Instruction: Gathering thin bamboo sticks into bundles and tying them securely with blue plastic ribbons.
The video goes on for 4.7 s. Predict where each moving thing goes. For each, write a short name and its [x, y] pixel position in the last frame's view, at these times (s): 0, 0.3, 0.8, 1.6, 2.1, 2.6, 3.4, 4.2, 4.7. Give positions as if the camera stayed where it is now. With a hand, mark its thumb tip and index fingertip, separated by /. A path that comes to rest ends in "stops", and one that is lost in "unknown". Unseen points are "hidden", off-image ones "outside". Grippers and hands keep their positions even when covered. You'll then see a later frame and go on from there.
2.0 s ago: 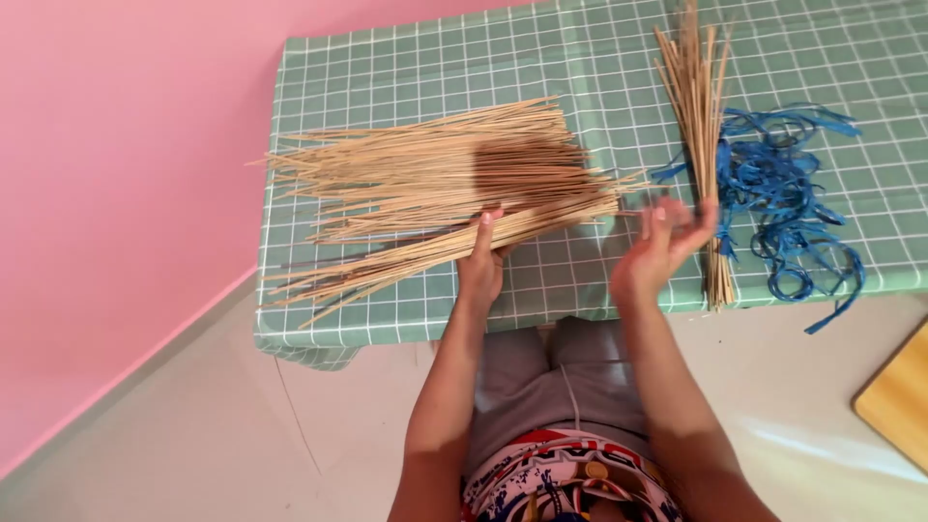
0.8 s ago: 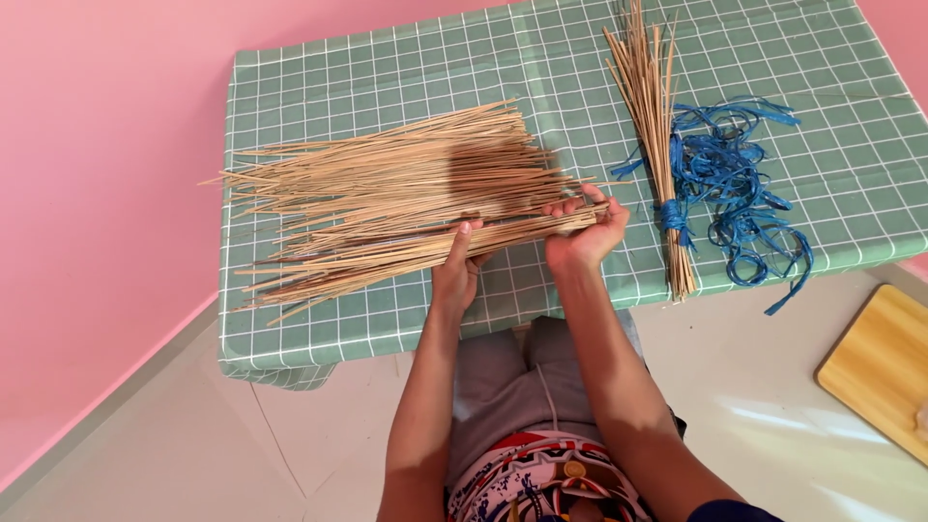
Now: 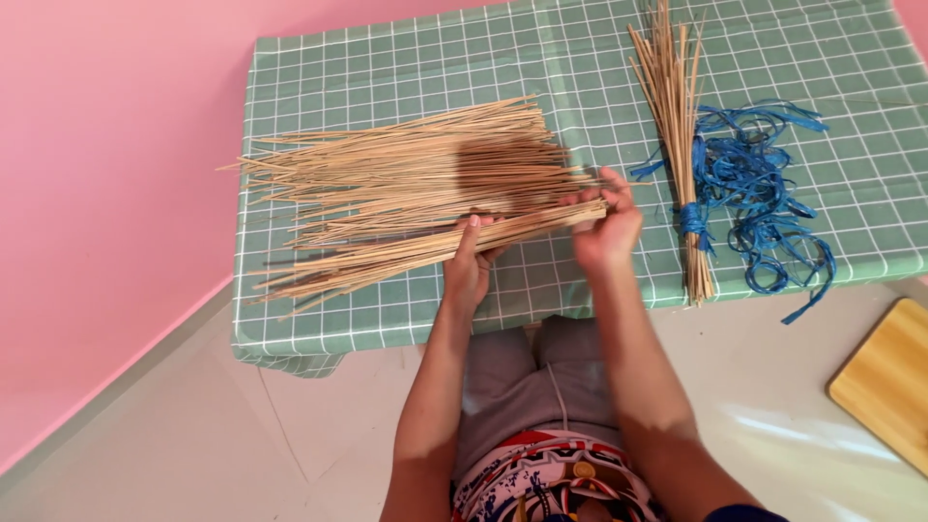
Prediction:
few thin bamboo sticks: hidden hidden [436, 181] [440, 192] [443, 218] hidden hidden hidden hidden
left hand: [472, 218]/[487, 221] [470, 219]/[487, 223] [472, 221]/[490, 223] [465, 216]/[477, 205] [484, 222]/[486, 203] [463, 216]/[476, 208] [474, 221]/[488, 219] [485, 230]/[501, 225] [479, 226]/[497, 225]
right hand: [608, 191]/[609, 170] [594, 162]/[586, 140] [581, 167]/[575, 164] [593, 186]/[586, 178] [594, 200]/[586, 193] [624, 167]/[648, 141] [647, 199]/[582, 188] [644, 200]/[596, 200] [626, 200]/[598, 201]

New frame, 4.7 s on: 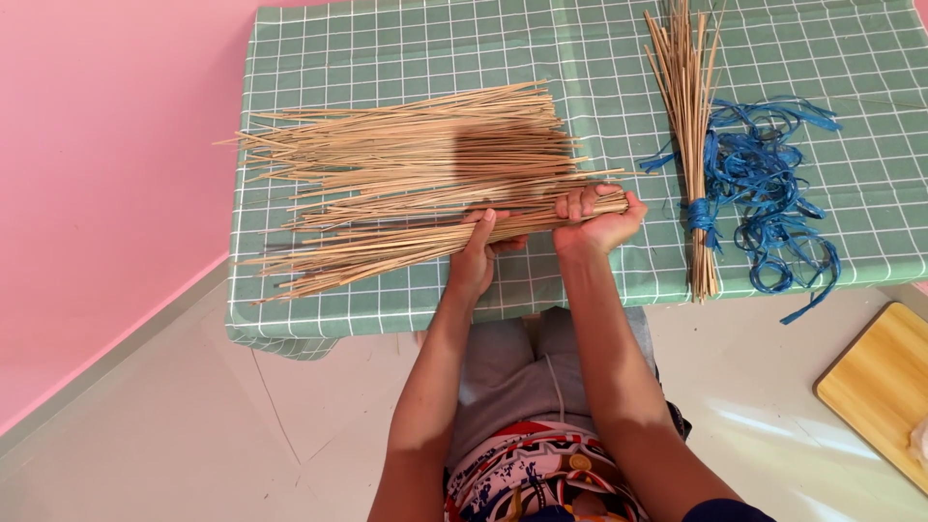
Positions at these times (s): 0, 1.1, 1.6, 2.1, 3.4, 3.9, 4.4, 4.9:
blue plastic ribbon: [755, 160] [755, 160] [755, 160] [755, 160] [755, 160] [755, 160] [755, 160] [788, 170]
thin bamboo stick: hidden [424, 161] [522, 74] [440, 214] hidden hidden hidden hidden
left hand: [488, 213]/[506, 213] [485, 210]/[500, 218] [481, 205]/[497, 196] [488, 212]/[493, 188] [482, 211]/[500, 200] [490, 218]/[504, 213] [478, 214]/[493, 210] [474, 214]/[490, 211]
right hand: [638, 193]/[610, 193] [568, 157]/[565, 153] [602, 171]/[603, 163] [595, 207]/[593, 202] [605, 242]/[601, 240] [598, 166]/[596, 179] [659, 163]/[671, 137] [803, 184]/[814, 174]

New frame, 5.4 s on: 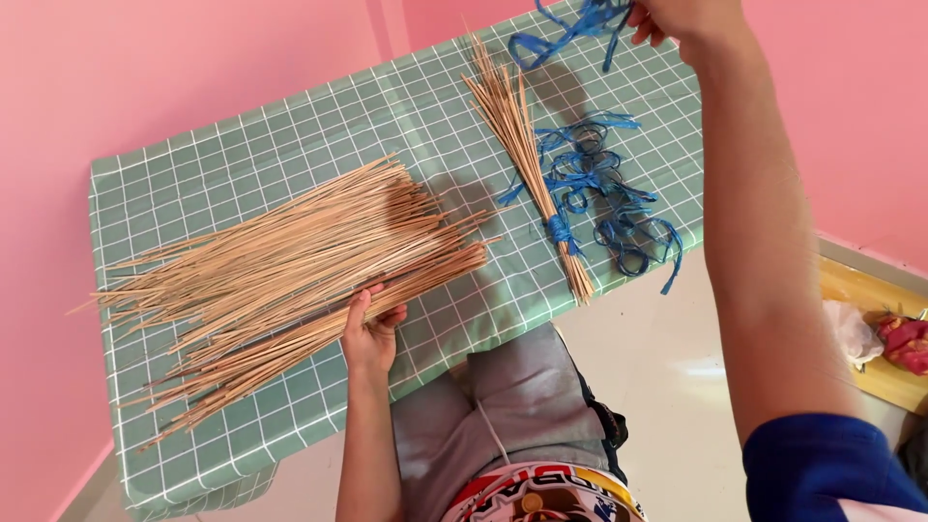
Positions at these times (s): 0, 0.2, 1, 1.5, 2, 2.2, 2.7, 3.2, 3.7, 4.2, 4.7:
bundle of thin bamboo sticks: [322, 331] [321, 329] [331, 327] [323, 343] [321, 333] [306, 343] [251, 371] [225, 384] [199, 393] [310, 336] [337, 326]
blue plastic ribbon: [577, 26] [592, 44] [490, 170] [470, 181] [437, 261] [430, 263] [434, 213] [458, 211] [424, 233] [419, 213] [378, 266]
left hand: [363, 296]/[374, 288] [363, 295]/[374, 287] [371, 296]/[385, 285] [365, 307]/[387, 301] [390, 306]/[411, 301] [368, 317]/[386, 312] [297, 338]/[310, 331] [266, 346]/[276, 336] [264, 351]/[278, 344] [313, 318]/[328, 304] [364, 297]/[379, 286]
right hand: outside/[635, 19] [625, 11]/[628, 30] [493, 155]/[492, 156] [478, 160]/[473, 159] [433, 255]/[407, 250] [459, 215]/[431, 207] [536, 82]/[540, 77] [581, 38]/[568, 74] [509, 155]/[507, 154] [458, 188]/[428, 200] [424, 275]/[411, 272]

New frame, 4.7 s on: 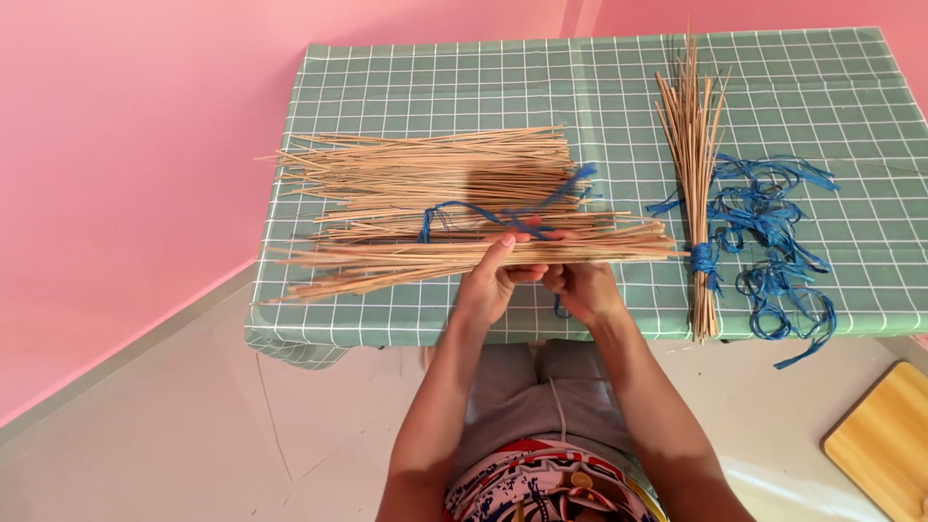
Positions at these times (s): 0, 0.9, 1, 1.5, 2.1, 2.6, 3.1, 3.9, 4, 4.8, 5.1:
bundle of thin bamboo sticks: [471, 257] [452, 246] [431, 238] [444, 259] [431, 263] [414, 255] [432, 231] [414, 245] [410, 251] [425, 262] [423, 252]
blue plastic ribbon: [522, 220] [548, 221] [534, 209] [564, 240] [568, 257] [543, 219] [547, 206] [542, 228] [544, 234] [561, 256] [555, 259]
left hand: [506, 241]/[521, 238] [468, 228]/[487, 231] [458, 213]/[477, 207] [480, 255]/[491, 247] [526, 263]/[535, 254] [500, 220]/[508, 206] [475, 208]/[481, 195] [492, 221]/[501, 211] [498, 230]/[510, 223] [512, 254]/[520, 240] [510, 246]/[493, 236]
right hand: [565, 244]/[556, 236] [591, 215]/[574, 212] [580, 256]/[560, 248] [613, 193]/[601, 196] [565, 228]/[576, 232] [569, 238]/[565, 246] [574, 245]/[566, 252] [541, 261]/[537, 261] [553, 239]/[560, 248] [563, 247]/[548, 248] [558, 246]/[558, 247]

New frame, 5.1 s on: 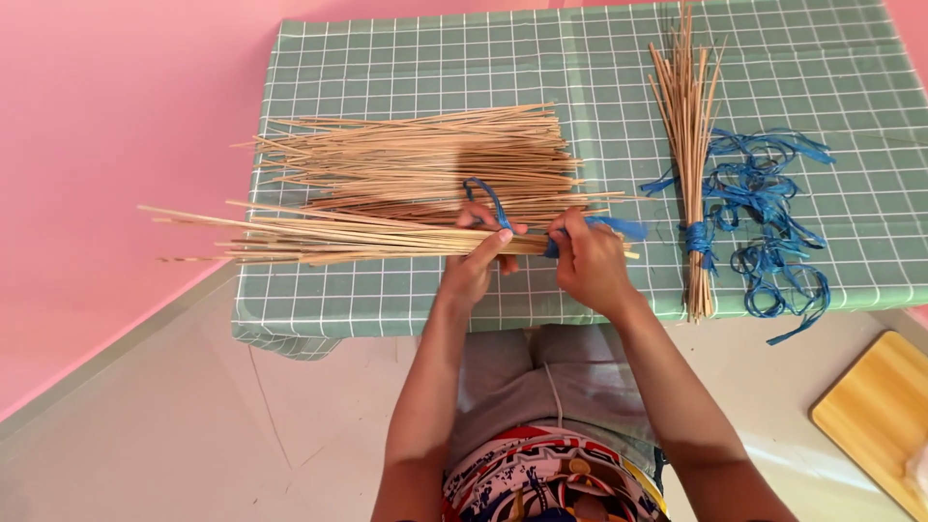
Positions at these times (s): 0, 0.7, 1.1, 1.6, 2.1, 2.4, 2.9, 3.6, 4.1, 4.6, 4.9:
bundle of thin bamboo sticks: [413, 241] [407, 255] [410, 233] [408, 260] [414, 253] [427, 243] [415, 247] [416, 256] [427, 253] [445, 226] [426, 240]
blue plastic ribbon: [550, 244] [537, 243] [545, 231] [542, 238] [544, 239] [545, 233] [548, 236] [544, 242] [545, 237] [565, 224] [555, 236]
left hand: [503, 231]/[486, 222] [541, 254]/[528, 238] [538, 250]/[523, 253] [523, 241]/[528, 217] [532, 244]/[520, 253] [550, 257]/[530, 219] [539, 259]/[522, 221] [526, 236]/[518, 233] [551, 262]/[543, 221] [539, 251]/[555, 251] [541, 257]/[542, 254]
right hand: [552, 230]/[552, 232] [542, 229]/[542, 230] [555, 213]/[552, 212] [547, 223]/[545, 228] [546, 218]/[543, 226] [553, 213]/[551, 220] [560, 217]/[555, 221] [555, 221]/[549, 226] [565, 214]/[559, 224] [584, 197]/[580, 206] [572, 213]/[564, 220]

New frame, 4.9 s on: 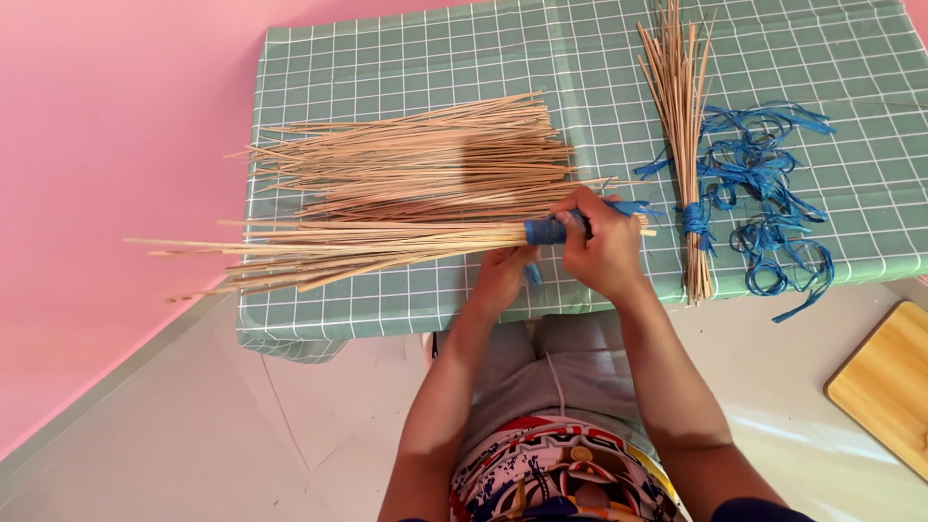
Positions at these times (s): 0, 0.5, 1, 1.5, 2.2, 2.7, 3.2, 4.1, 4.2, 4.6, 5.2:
bundle of thin bamboo sticks: [413, 242] [399, 245] [407, 248] [389, 260] [410, 249] [426, 239] [422, 235] [396, 224] [397, 227] [394, 218] [398, 214]
left hand: [534, 252]/[535, 249] [523, 235]/[515, 228] [534, 248]/[528, 219] [513, 241]/[501, 227] [541, 267]/[532, 236] [534, 222]/[525, 219] [526, 215]/[517, 204] [539, 237]/[525, 227] [541, 235]/[532, 224] [534, 222]/[525, 213] [533, 209]/[522, 222]
right hand: [558, 207]/[551, 215] [562, 220]/[551, 224] [554, 221]/[547, 227] [554, 230]/[544, 232] [559, 230]/[552, 235] [554, 211]/[579, 178] [545, 205]/[581, 189] [538, 223]/[563, 207] [536, 224]/[547, 212] [538, 236]/[533, 225] [545, 238]/[540, 231]

